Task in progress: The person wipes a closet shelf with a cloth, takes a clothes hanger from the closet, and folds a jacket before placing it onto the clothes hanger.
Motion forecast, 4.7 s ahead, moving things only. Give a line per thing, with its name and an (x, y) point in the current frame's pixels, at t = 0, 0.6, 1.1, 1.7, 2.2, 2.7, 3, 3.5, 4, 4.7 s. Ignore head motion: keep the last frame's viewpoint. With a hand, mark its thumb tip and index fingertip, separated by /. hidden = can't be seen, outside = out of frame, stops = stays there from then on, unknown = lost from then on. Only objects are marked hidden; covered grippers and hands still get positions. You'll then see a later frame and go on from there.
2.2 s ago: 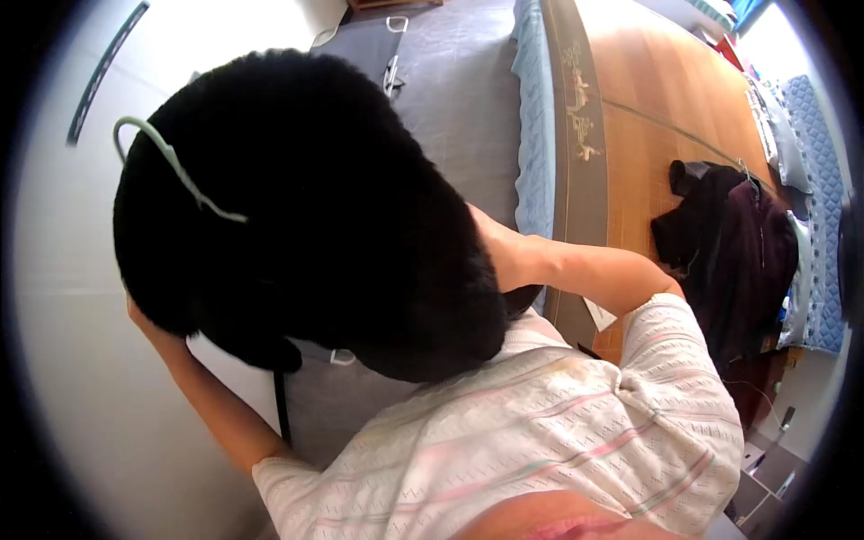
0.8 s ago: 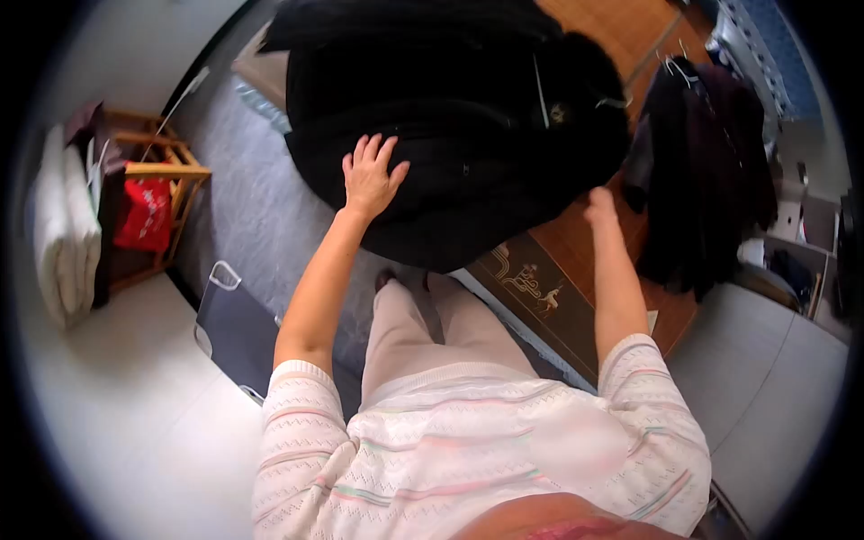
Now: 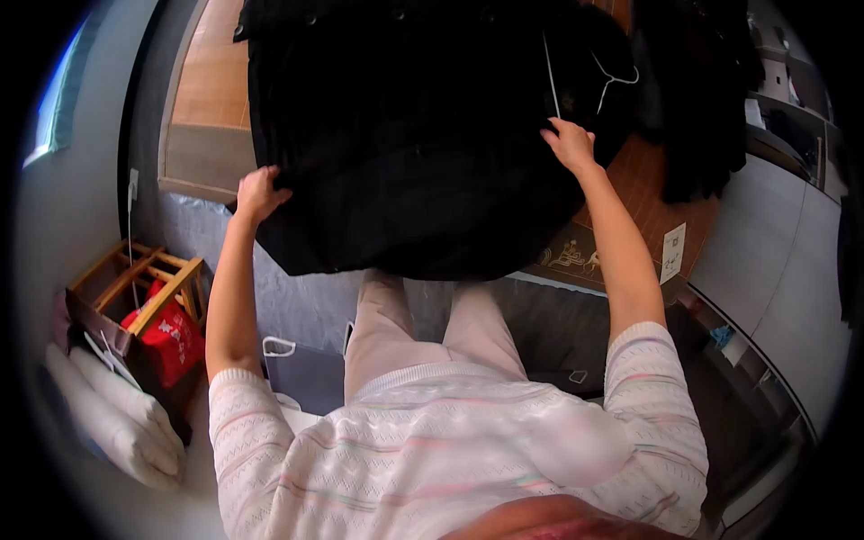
black jacket with fur collar: (419, 128) (441, 105) (439, 95) (448, 95) (443, 95) (421, 101) (422, 102) (421, 115) (489, 118) (451, 117)
left hand: (287, 192)/(278, 173) (286, 68)/(290, 55) (515, 57)/(522, 44) (542, 77)/(545, 67) (556, 61)/(559, 53) (553, 65)/(555, 58) (558, 60)/(552, 59) (539, 50)/(538, 52) (545, 62)/(549, 59) (487, 54)/(484, 46)
right hand: (543, 133)/(550, 124) (551, 64)/(557, 71) (559, 50)/(557, 57) (562, 49)/(559, 47) (561, 60)/(558, 64) (565, 64)/(556, 62) (570, 69)/(560, 67) (558, 69)/(555, 68) (558, 68)/(557, 74) (566, 69)/(568, 75)

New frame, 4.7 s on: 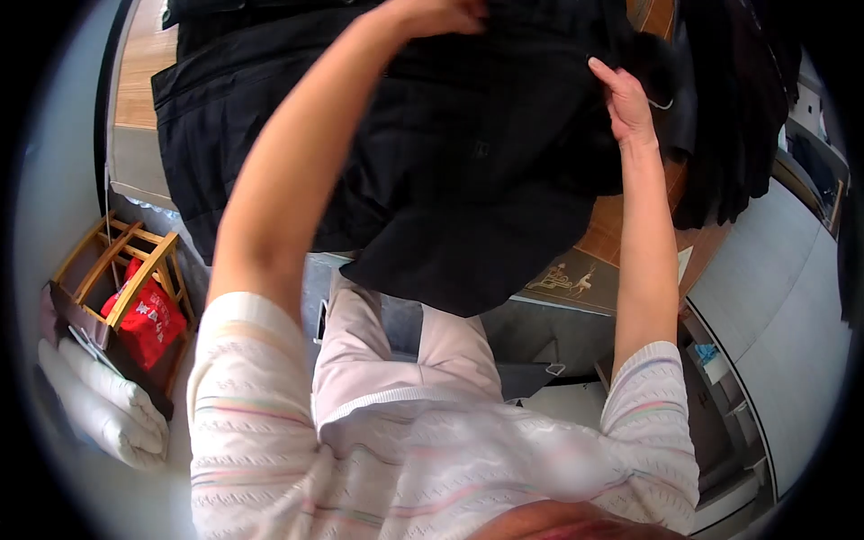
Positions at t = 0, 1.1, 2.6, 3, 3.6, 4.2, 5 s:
black jacket with fur collar: (419, 115) (375, 45) (365, 77) (375, 90) (372, 88) (383, 94) (375, 94)
left hand: (478, 28)/(475, 14) (468, 24)/(475, 23) (237, 59)/(243, 43) (350, 32)/(356, 21) (356, 14)/(362, 6) (354, 0)/(357, 1) (337, 13)/outside
right hand: (594, 61)/(594, 68) (579, 64)/(573, 59) (567, 64)/(582, 79) (561, 63)/(571, 75) (559, 61)/(564, 63) stops

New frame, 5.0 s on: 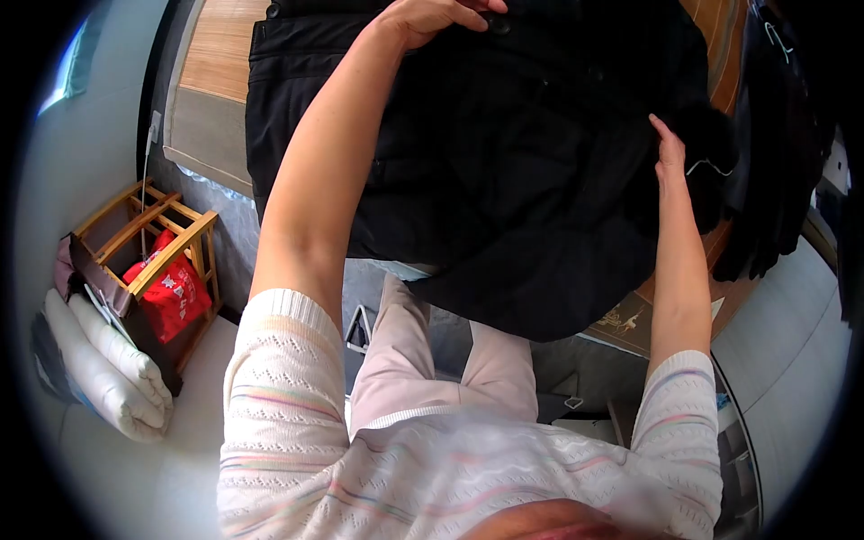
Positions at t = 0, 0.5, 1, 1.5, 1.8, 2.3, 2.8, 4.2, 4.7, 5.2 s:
black jacket with fur collar: (486, 115) (477, 110) (479, 90) (482, 86) (482, 83) (471, 86) (470, 91) hidden (470, 166) (448, 131)
left hand: (482, 27)/(501, 11) (358, 31)/(363, 19) (372, 21)/(378, 9) outside (353, 7)/outside (347, 21)/(357, 3) (317, 32)/(319, 16) unknown

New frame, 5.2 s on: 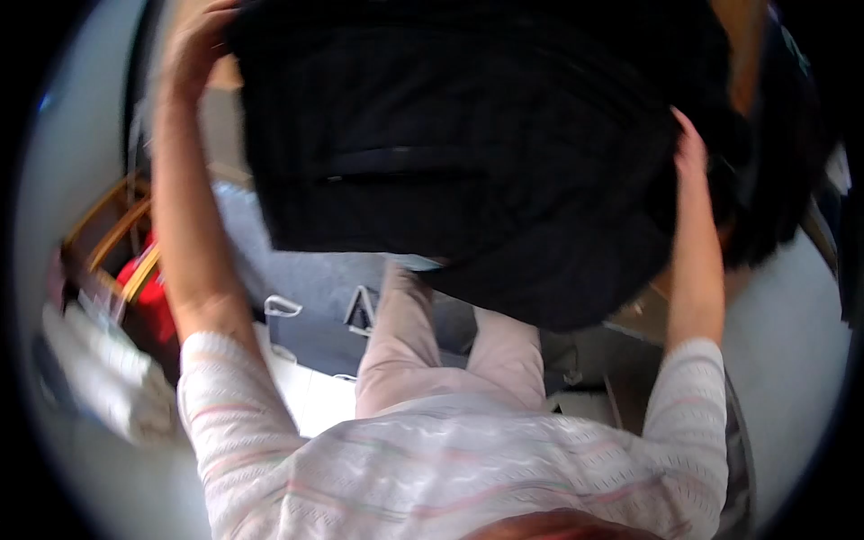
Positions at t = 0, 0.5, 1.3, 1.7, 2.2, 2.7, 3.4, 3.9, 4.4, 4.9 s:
black jacket with fur collar: (473, 121) (468, 94) (474, 121) (489, 159) (503, 183) (502, 227) (505, 210) (509, 248) (466, 239) (352, 276)
left hand: (218, 15)/(232, 5) (234, 28)/(239, 10) (265, 118)/(268, 112) (248, 120)/(257, 122) (271, 184)/(284, 182) (374, 264)/(371, 257) (474, 304)/(468, 279) (404, 376)/(404, 351) (296, 314)/(327, 285) (244, 323)/(268, 291)
right hand: (675, 111)/(668, 105) (678, 115)/(673, 110) (681, 121)/(673, 132) (697, 142)/(694, 147) (707, 170)/(706, 179) (560, 265)/(566, 251) (543, 290)/(540, 285) (603, 329)/(591, 315) (606, 322)/(598, 322) (397, 394)/(350, 342)

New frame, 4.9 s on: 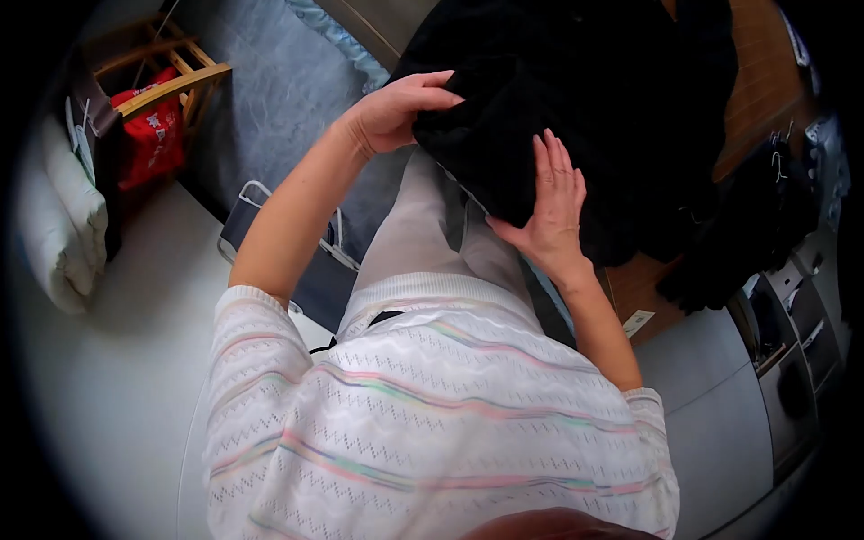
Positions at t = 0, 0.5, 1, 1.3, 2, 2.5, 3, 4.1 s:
black jacket with fur collar: (581, 101) (571, 116) (566, 148) (579, 170) (564, 167) (560, 168) (558, 173) (603, 157)
left hand: (457, 90)/(481, 86) (408, 55)/(409, 56) (420, 77)/(423, 59) (367, 162)/(376, 138) (358, 213)/(360, 206) (356, 227)/(360, 229) (363, 283)/(364, 277) outside
right hand: (506, 213)/(544, 137) (546, 209)/(566, 162) (585, 258)/(609, 217) (580, 267)/(601, 228) (613, 252)/(607, 255) (615, 251)/(616, 252) (582, 176)/(577, 171) (638, 233)/(638, 217)

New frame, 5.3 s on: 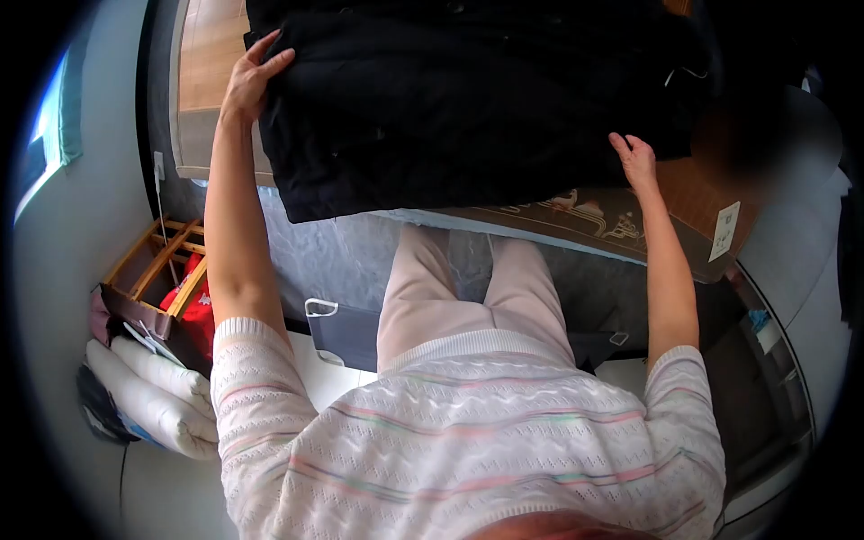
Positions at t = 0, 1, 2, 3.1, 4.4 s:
black jacket with fur collar: (452, 94) (436, 86) (473, 113) (445, 39) (460, 11)
left hand: (293, 52)/(287, 34) (275, 32)/(288, 43) (302, 52)/(277, 29) (320, 77)/(322, 84) outside
right hand: (607, 136)/(621, 140) (517, 192)/(522, 163) (601, 135)/(611, 116) (465, 40)/(492, 47) outside

